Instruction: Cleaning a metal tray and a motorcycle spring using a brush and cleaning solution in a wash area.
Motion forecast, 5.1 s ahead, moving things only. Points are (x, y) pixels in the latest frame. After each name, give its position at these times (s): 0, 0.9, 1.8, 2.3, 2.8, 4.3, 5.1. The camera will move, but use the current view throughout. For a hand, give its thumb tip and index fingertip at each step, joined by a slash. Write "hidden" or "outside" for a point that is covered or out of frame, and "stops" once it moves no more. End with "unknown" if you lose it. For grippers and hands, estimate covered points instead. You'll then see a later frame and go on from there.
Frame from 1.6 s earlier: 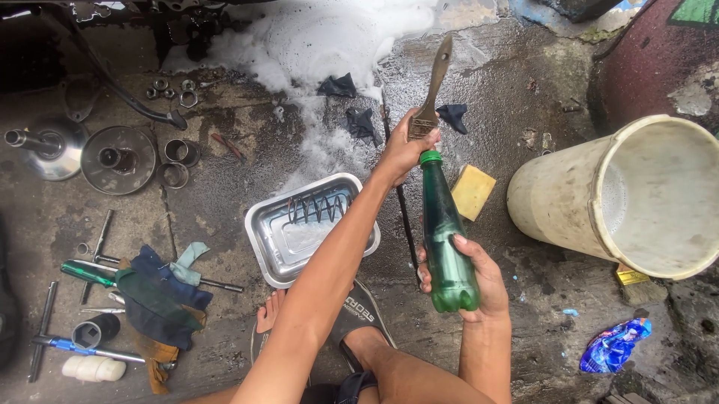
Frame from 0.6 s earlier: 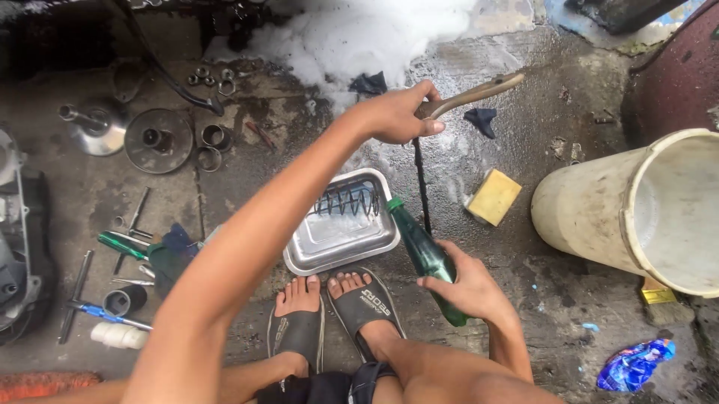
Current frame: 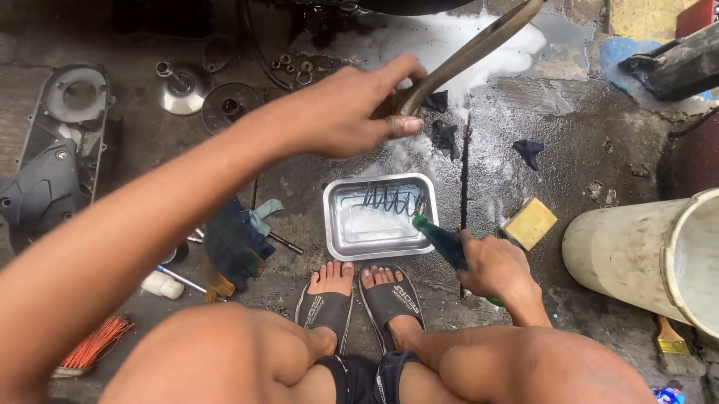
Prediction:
wooden-handled brown paintbrush: (458, 62) (349, 124) (328, 167) (406, 170) (468, 195) (418, 191) (414, 190)
green plastic bottle: (454, 251) (459, 236) (378, 114) stops
metal coil spring: (392, 201) (392, 201) (392, 201) (400, 202) (408, 202) (348, 204) (350, 204)
left hand: (420, 133)/(423, 89) (346, 158)/(342, 140) (336, 182)/(330, 167) (407, 184)/(405, 167) (389, 213)/(406, 191) (329, 192)/(353, 188) (339, 176)/(358, 184)
right hand: (463, 272)/(469, 247) (486, 263)/(483, 227) (365, 137)/(388, 110) (403, 182)/(404, 176) (447, 195)/(465, 187) (397, 197)/(400, 188) (402, 199)/(405, 198)

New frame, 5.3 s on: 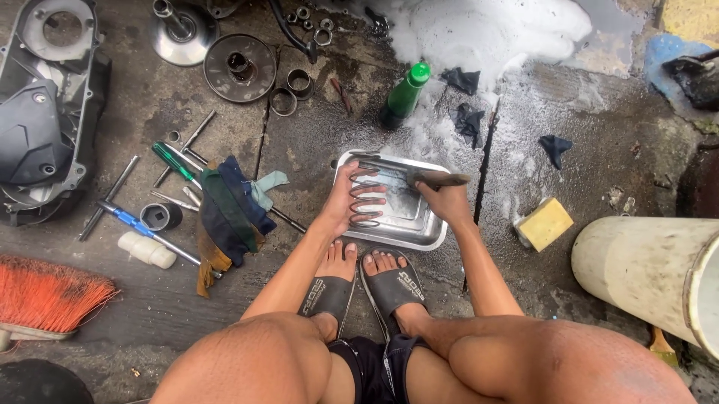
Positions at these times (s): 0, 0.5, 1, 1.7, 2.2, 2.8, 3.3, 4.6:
wooden-handled brown paintbrush: (434, 178) (442, 184) (450, 183) (433, 185) (427, 185) (410, 203) (416, 210) (446, 183)
left hand: (355, 160)/(376, 172) (352, 158)/(373, 172) (350, 156)/(371, 169) (351, 155)/(375, 168) (372, 155)/(383, 164) (351, 151)/(371, 162) (365, 163)/(366, 185) (382, 189)/(359, 189)
right hand: (417, 187)/(424, 187) (430, 186)/(433, 186) (431, 190)/(436, 176) (419, 193)/(418, 179) (401, 181)/(401, 167) (390, 204)/(382, 194) (395, 218)/(387, 208) (418, 182)/(428, 168)

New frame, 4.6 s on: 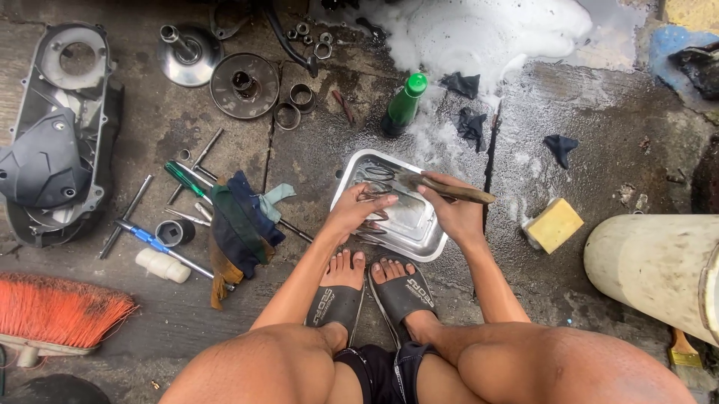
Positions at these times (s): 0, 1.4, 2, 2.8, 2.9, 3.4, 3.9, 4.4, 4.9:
wooden-handled brown paintbrush: (444, 189) (450, 191) (475, 202) (468, 215) (455, 208) (434, 201) (432, 200) (439, 210) (431, 220)
metal coil spring: (374, 199) (385, 198) (372, 196) (313, 246) (331, 228) (362, 214) (371, 208) (374, 205) (368, 211)
left hand: (382, 196)/(359, 197) (375, 211)/(380, 210) (348, 211)/(357, 213) (304, 230)/(318, 233) (330, 210)/(341, 213) (362, 209)/(374, 210) (369, 199)/(376, 192) (369, 188)/(370, 189) (363, 190)/(366, 195)
right hand: (415, 188)/(425, 174) (421, 197)/(421, 182) (432, 210)/(432, 190) (432, 228)/(438, 206) (423, 219)/(430, 200) (416, 202)/(420, 189) (409, 206)/(414, 191) (415, 217)/(416, 198) (414, 229)/(407, 222)

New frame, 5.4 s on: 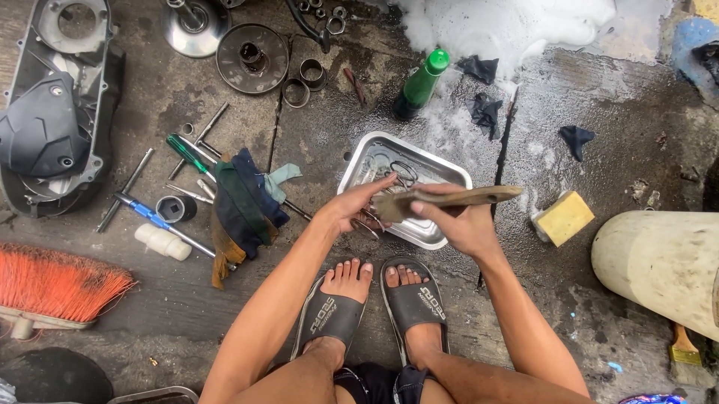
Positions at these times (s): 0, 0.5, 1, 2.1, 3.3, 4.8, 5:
wooden-handled brown paintbrush: (442, 200) (433, 197) (451, 177) (431, 204) (445, 193) (444, 218) (437, 224)
metal coil spring: (384, 200) (379, 199) (374, 204) (376, 191) (375, 196) (374, 210) (376, 210)
left hand: (377, 178)/(377, 190) (393, 182)/(395, 190) (384, 176)/(389, 195) (361, 158)/(376, 178) (369, 168)/(383, 176) (384, 212)/(387, 180) (378, 210)/(375, 180)
right hand: (413, 207)/(418, 187) (407, 203)/(411, 188) (432, 179)/(439, 166) (406, 204)/(405, 193) (418, 199)/(421, 182) (411, 201)/(409, 187) (407, 206)/(406, 193)

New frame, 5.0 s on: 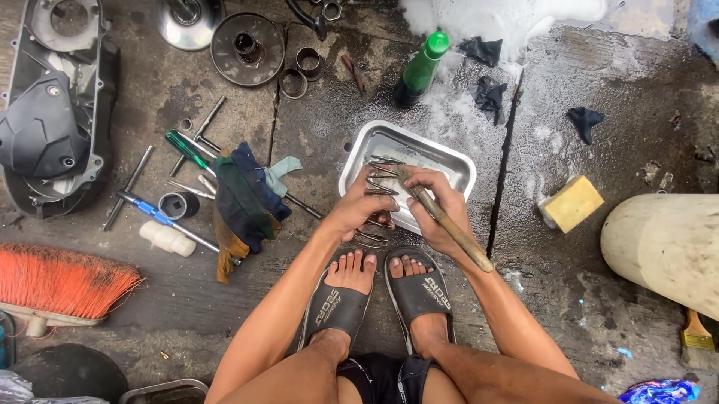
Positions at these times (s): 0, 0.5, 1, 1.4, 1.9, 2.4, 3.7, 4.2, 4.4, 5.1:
wooden-handled brown paintbrush: (440, 215) (454, 206) (451, 208) (466, 202) (452, 201) (451, 209) (442, 230) (437, 230) (439, 226) (433, 228)
metal coil spring: (379, 202) (379, 206) (394, 203) (389, 196) (409, 176) (400, 175) (397, 176) (405, 177) (398, 174) (397, 166)
left hand: (381, 202)/(378, 172) (386, 212)/(392, 181) (409, 227)/(407, 204) (384, 227)/(406, 207) (422, 217)/(398, 176) (415, 226)/(399, 184) (387, 230)/(405, 207) (392, 222)/(402, 193) (389, 216)/(401, 192) (403, 218)/(387, 173)
right hand: (409, 198)/(408, 184) (401, 193)/(403, 177) (417, 187)/(411, 173) (409, 180)/(403, 178) (421, 164)/(422, 162) (416, 167)/(421, 163) (409, 178)/(413, 173) (409, 177)/(414, 171) (410, 176)/(416, 171) (407, 180)/(409, 174)

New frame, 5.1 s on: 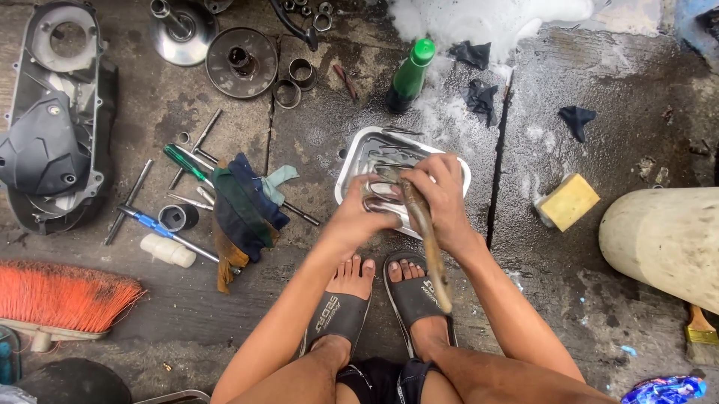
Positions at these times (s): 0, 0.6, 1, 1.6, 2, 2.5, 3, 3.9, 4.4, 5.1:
wooden-handled brown paintbrush: (426, 233) (421, 240) (421, 243) (421, 249) (429, 259) (426, 259) (436, 267) (411, 270) (458, 249) (465, 195)
metal coil spring: (389, 174) (390, 173) (381, 177) (387, 177) (383, 177) (384, 176) (381, 176) (375, 171) (368, 176) (371, 165)
left hand: (397, 225)/(380, 180) (418, 220)/(401, 186) (397, 233)/(393, 194) (419, 225)/(399, 170) (396, 243)/(394, 178) (392, 238)/(386, 183) (374, 242)/(398, 182) (404, 171)/(394, 146) (376, 173)/(389, 155) (375, 143)/(384, 153)
right hand: (399, 187)/(401, 181) (390, 193)/(396, 185) (387, 203)/(398, 184) (382, 227)/(399, 189) (393, 209)/(398, 197) (392, 212)/(394, 201) (393, 217)/(389, 203) (381, 221)/(384, 206) (390, 220)/(385, 212) (431, 178)/(437, 159)

